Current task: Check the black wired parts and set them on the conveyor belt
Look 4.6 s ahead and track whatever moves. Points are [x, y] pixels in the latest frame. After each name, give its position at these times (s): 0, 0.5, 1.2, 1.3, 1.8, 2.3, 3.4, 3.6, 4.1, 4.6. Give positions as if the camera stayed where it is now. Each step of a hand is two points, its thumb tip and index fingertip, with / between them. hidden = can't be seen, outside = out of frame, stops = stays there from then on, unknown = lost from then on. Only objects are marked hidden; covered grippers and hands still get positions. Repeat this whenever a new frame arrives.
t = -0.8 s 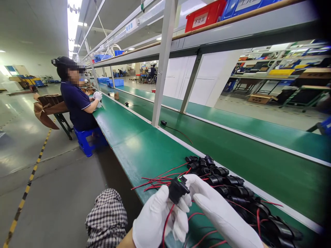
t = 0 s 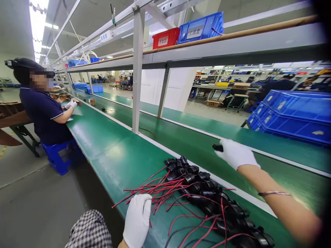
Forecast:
black part with red wire: [219, 147] [114, 125] stops
black part with red wire: hidden hidden [155, 192] [154, 198] [159, 209] [156, 204] [166, 205] [163, 201] [159, 205] [169, 190]
left hand: [149, 201]/[152, 200] [150, 203]/[154, 202] [147, 194]/[157, 186] [151, 208]/[161, 195] [160, 230]/[157, 215] [145, 195]/[164, 208] [164, 223]/[153, 201] [160, 218]/[151, 202] [142, 204]/[162, 227] [145, 197]/[155, 201]
right hand: [213, 147]/[220, 151] [179, 156]/[181, 155] [152, 196]/[148, 181] [153, 215]/[149, 194] [166, 221]/[159, 214] [154, 214]/[153, 204] [162, 213]/[157, 195] [164, 205]/[155, 192] [157, 213]/[150, 197] [168, 193]/[167, 185]

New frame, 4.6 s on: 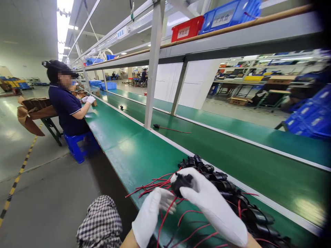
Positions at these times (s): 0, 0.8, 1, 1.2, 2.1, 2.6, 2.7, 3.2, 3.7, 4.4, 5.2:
black part with red wire: [182, 184] [209, 163] [216, 159] stops
black part with red wire: hidden hidden hidden hidden [170, 198] [174, 194] [170, 194] [167, 192] [176, 203] [161, 189] [265, 131]
left hand: [158, 187]/[167, 193] [161, 192]/[165, 194] [161, 192]/[166, 194] [156, 186]/[161, 192] [180, 209]/[175, 194] [164, 190]/[182, 207] [161, 186]/[181, 207] [175, 203]/[173, 194] [178, 211]/[177, 192] [150, 184]/[169, 205] [157, 183]/[162, 189]
right hand: [181, 184]/[181, 177] [212, 155]/[216, 154] [184, 159]/[188, 157] [175, 159]/[179, 158] [184, 206]/[177, 200] [177, 202]/[174, 188] [174, 199]/[172, 193] [179, 207]/[174, 180] [181, 208]/[172, 183] [174, 189]/[171, 197] [248, 131]/[257, 138]

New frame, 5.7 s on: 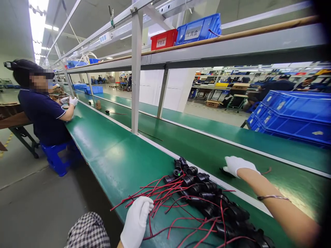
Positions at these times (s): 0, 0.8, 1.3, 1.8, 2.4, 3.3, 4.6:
black part with red wire: [177, 164] [177, 151] [147, 197] [150, 211] [157, 210] [154, 216] [158, 232]
left hand: [147, 202]/[152, 205] [145, 196]/[151, 201] [144, 190]/[161, 193] [145, 204]/[163, 207] [149, 208]/[166, 212] [146, 205]/[163, 210] [168, 236]/[166, 218]

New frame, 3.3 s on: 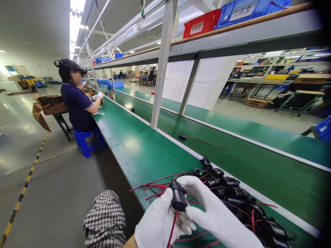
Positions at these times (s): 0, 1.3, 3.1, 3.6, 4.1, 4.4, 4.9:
black part with red wire: [178, 196] [184, 206] [272, 137] [245, 148] [221, 158] stops
black part with red wire: [189, 176] [189, 176] [189, 176] [189, 176] [186, 175] [184, 177] [174, 188]
left hand: [168, 188]/[184, 198] [187, 219]/[187, 204] [160, 187]/[161, 185] [162, 191]/[163, 187] [160, 189]/[163, 188] [161, 184]/[166, 184] [187, 192]/[179, 185]
right hand: [182, 204]/[177, 187] [199, 219]/[183, 189] [263, 143]/[268, 145] [231, 164]/[233, 163] [184, 176]/[191, 173] [185, 180]/[188, 174] [187, 192]/[180, 186]

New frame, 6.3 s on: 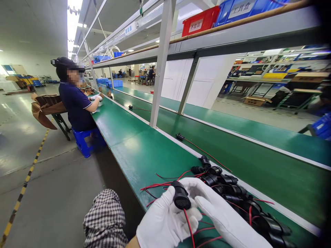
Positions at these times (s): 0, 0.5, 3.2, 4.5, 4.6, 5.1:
black part with red wire: [180, 196] [187, 202] [200, 143] stops
black part with red wire: [197, 170] [197, 170] [191, 165] [182, 202] [185, 207] [180, 199]
left hand: [172, 187]/[188, 196] [192, 215]/[197, 208] [160, 184]/[164, 187] [188, 208]/[180, 203] [182, 201]/[183, 204] [169, 184]/[183, 205]
right hand: [188, 194]/[181, 188] [195, 212]/[189, 189] [184, 162]/[188, 159] [186, 212]/[185, 199] [190, 215]/[188, 201] [182, 203]/[181, 196]

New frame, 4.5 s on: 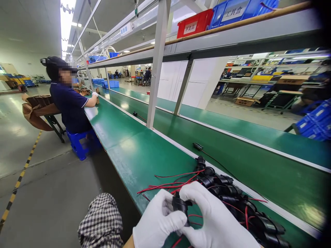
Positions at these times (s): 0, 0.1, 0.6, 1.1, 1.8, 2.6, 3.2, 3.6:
black part with red wire: [180, 207] [182, 212] [177, 204] [181, 203] [183, 204] [174, 198] [180, 200] [272, 132]
left hand: [186, 215]/[178, 208] [180, 207]/[181, 210] [166, 189]/[180, 210] [178, 205]/[192, 212] [185, 215]/[177, 192] [162, 195]/[186, 215] [168, 196]/[195, 232] [161, 195]/[170, 198]
right hand: [184, 218]/[183, 205] [188, 221]/[186, 207] [180, 210]/[179, 201] [190, 216]/[182, 191] [184, 206]/[179, 188] [183, 199]/[175, 194] [177, 200]/[173, 195] [256, 139]/[258, 136]

